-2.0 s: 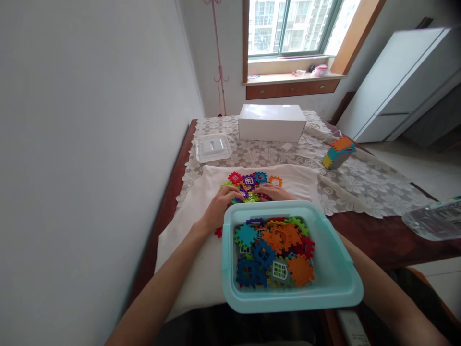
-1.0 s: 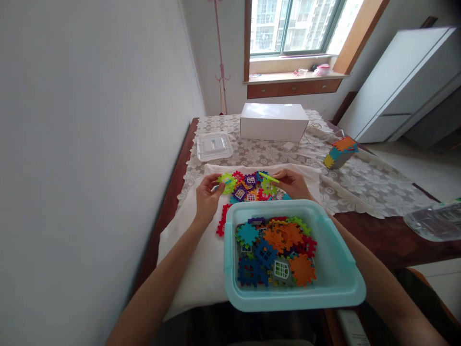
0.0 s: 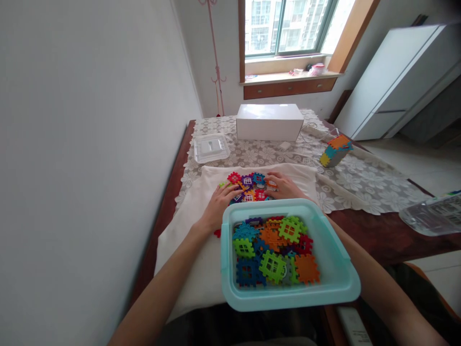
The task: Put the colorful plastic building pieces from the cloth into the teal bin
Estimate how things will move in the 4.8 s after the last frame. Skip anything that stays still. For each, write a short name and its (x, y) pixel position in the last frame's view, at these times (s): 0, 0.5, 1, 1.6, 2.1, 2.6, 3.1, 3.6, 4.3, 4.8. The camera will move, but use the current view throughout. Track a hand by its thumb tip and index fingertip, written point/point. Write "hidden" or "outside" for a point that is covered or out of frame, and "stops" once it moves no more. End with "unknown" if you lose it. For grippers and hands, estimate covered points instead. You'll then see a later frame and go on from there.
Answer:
orange piece with white window: (272, 184) (274, 174) (269, 181) (285, 202) (289, 226) stops
blue window piece: (259, 179) (259, 179) (261, 182) (268, 206) hidden hidden hidden hidden hidden hidden
yellow and orange building pieces: hidden hidden (236, 198) (217, 191) (247, 245) stops
purple piece with white window: hidden hidden hidden (238, 195) (238, 195) (238, 195) (235, 193) (234, 191) (260, 224) (260, 224)
gray piece with white window: hidden hidden hidden (262, 185) (262, 185) (264, 189) (267, 183) (300, 193) (287, 253) (287, 253)
left hand: (240, 207)/(244, 192) (240, 202)/(243, 200) (238, 203)/(242, 196) (225, 188)/(222, 182) (244, 221)/(246, 195) (241, 207)/(243, 186) (241, 200)/(240, 189) (231, 205)/(230, 186) (242, 207)/(245, 192) (242, 206)/(248, 198)
right hand: (266, 192)/(263, 181) (270, 179)/(270, 170) (266, 187)/(266, 183) (299, 192)/(280, 198) (260, 192)/(258, 181) (264, 191)/(260, 185) (266, 185)/(266, 178) (298, 188)/(293, 184) (258, 205)/(252, 193) (258, 204)/(253, 192)

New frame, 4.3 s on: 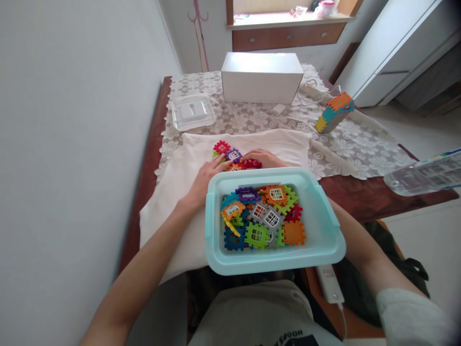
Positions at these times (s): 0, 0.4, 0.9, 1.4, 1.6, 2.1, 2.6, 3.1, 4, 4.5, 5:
orange piece with white window: hidden hidden hidden hidden hidden (230, 164) (224, 160) (224, 161) (222, 161) (229, 182) (231, 200)
yellow and teal square pieces: hidden hidden hidden hidden (256, 162) (257, 158) (258, 157) (258, 156) (262, 152) (264, 152) (271, 139)
left hand: (229, 179)/(232, 163) (228, 178)/(235, 168) (230, 178)/(236, 171) (230, 182)/(237, 170) (227, 177)/(234, 168) (225, 174)/(228, 162) (219, 167)/(224, 153) (223, 169)/(223, 165) (219, 160)/(213, 155) (225, 177)/(220, 173) (216, 155)/(224, 160)
right hand: (246, 176)/(240, 164) (245, 175)/(240, 162) (263, 137)/(260, 143) (271, 168)/(260, 155) (260, 172)/(251, 149) (254, 166)/(251, 162) (251, 164)/(248, 158) (252, 161)/(253, 157) (256, 156)/(253, 145) (258, 159)/(255, 150) (268, 144)/(273, 136)

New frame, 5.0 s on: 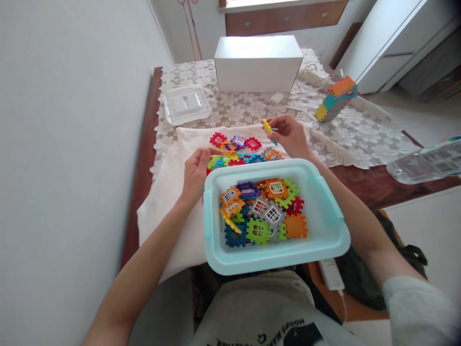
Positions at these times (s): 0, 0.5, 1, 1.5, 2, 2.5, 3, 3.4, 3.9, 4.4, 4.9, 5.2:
yellow and teal square pieces: (269, 131) (290, 227) stops
left hand: (212, 149)/(221, 154) (222, 173)/(227, 158) (227, 177)/(234, 161) (236, 164)/(239, 149) (234, 165)/(235, 148) (230, 174)/(237, 155) (230, 176)/(238, 158) (232, 172)/(238, 154) (229, 161)/(229, 155) (228, 163)/(230, 157) (226, 165)/(228, 153) (226, 164)/(228, 153)
right hand: (266, 136)/(272, 127) (317, 142)/(287, 141) (287, 176)/(276, 161) (268, 169)/(256, 150) (245, 162)/(236, 145) (245, 169)/(235, 151) (246, 170)/(236, 154) (247, 168)/(234, 157) (246, 162)/(240, 150) (252, 157)/(245, 144) (254, 152)/(248, 139) (253, 150)/(251, 142)

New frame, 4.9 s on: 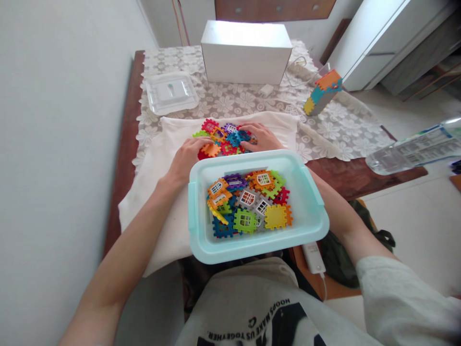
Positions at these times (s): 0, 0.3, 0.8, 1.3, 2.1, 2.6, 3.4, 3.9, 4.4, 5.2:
blue window piece: hidden (245, 135) (247, 137) (249, 141) (254, 143) (258, 144) (257, 128) (264, 170) (255, 202) (255, 202)
solid orange square piece: (212, 150) (213, 149) (211, 150) (215, 150) (217, 150) (220, 151) (219, 150) (218, 149) (201, 125) (213, 183)
left hand: (213, 157)/(215, 146) (213, 156)/(215, 145) (215, 158)/(217, 149) (216, 158)/(218, 148) (215, 158)/(217, 147) (215, 159)/(217, 149) (211, 159)/(216, 149) (210, 159)/(214, 149) (204, 139)/(196, 130) (188, 136)/(210, 157)
right hand: (242, 145)/(236, 132) (241, 143)/(239, 135) (240, 146)/(240, 135) (240, 147)/(238, 138) (244, 153)/(244, 142) (250, 157)/(242, 136) (258, 140)/(259, 125) (309, 120)/(262, 132) (237, 155)/(234, 139) (238, 149)/(235, 141)

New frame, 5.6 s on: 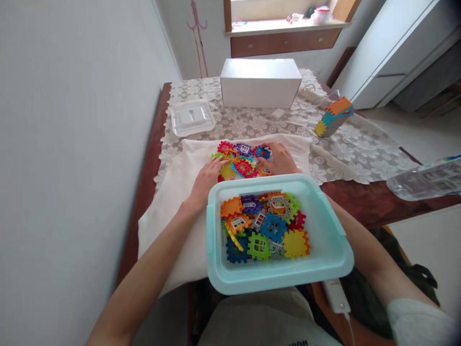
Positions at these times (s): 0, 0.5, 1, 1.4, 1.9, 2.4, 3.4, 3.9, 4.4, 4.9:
solid yellow square piece: (227, 171) (226, 173) (226, 159) (219, 169) (271, 222) stops
red and blue window pieces: (263, 152) (264, 153) (279, 143) (276, 198) (282, 204) stops
orange piece with white window: (264, 170) (264, 170) (264, 170) (264, 170) (264, 170) (268, 163) (285, 214) stops
red window piece: hidden hidden hidden hidden (216, 179) (215, 175) (219, 175) (216, 161) (247, 198) (247, 198)
red window piece: (244, 167) (244, 167) (244, 167) (244, 167) (244, 167) (244, 167) (244, 167) (244, 167) (255, 160) (265, 153)
left hand: (230, 175)/(229, 162) (224, 178)/(228, 164) (223, 162)/(219, 158) (203, 176)/(221, 165) (231, 182)/(227, 163) (224, 181)/(227, 170) (224, 182)/(230, 171) (216, 164)/(209, 161) (213, 168)/(224, 172) (223, 178)/(230, 168)
right hand: (259, 159)/(258, 149) (260, 158)/(262, 151) (288, 145)/(278, 142) (306, 156)/(273, 159) (258, 174)/(254, 155) (265, 166)/(263, 158) (293, 144)/(270, 154) (250, 175)/(248, 160) unknown

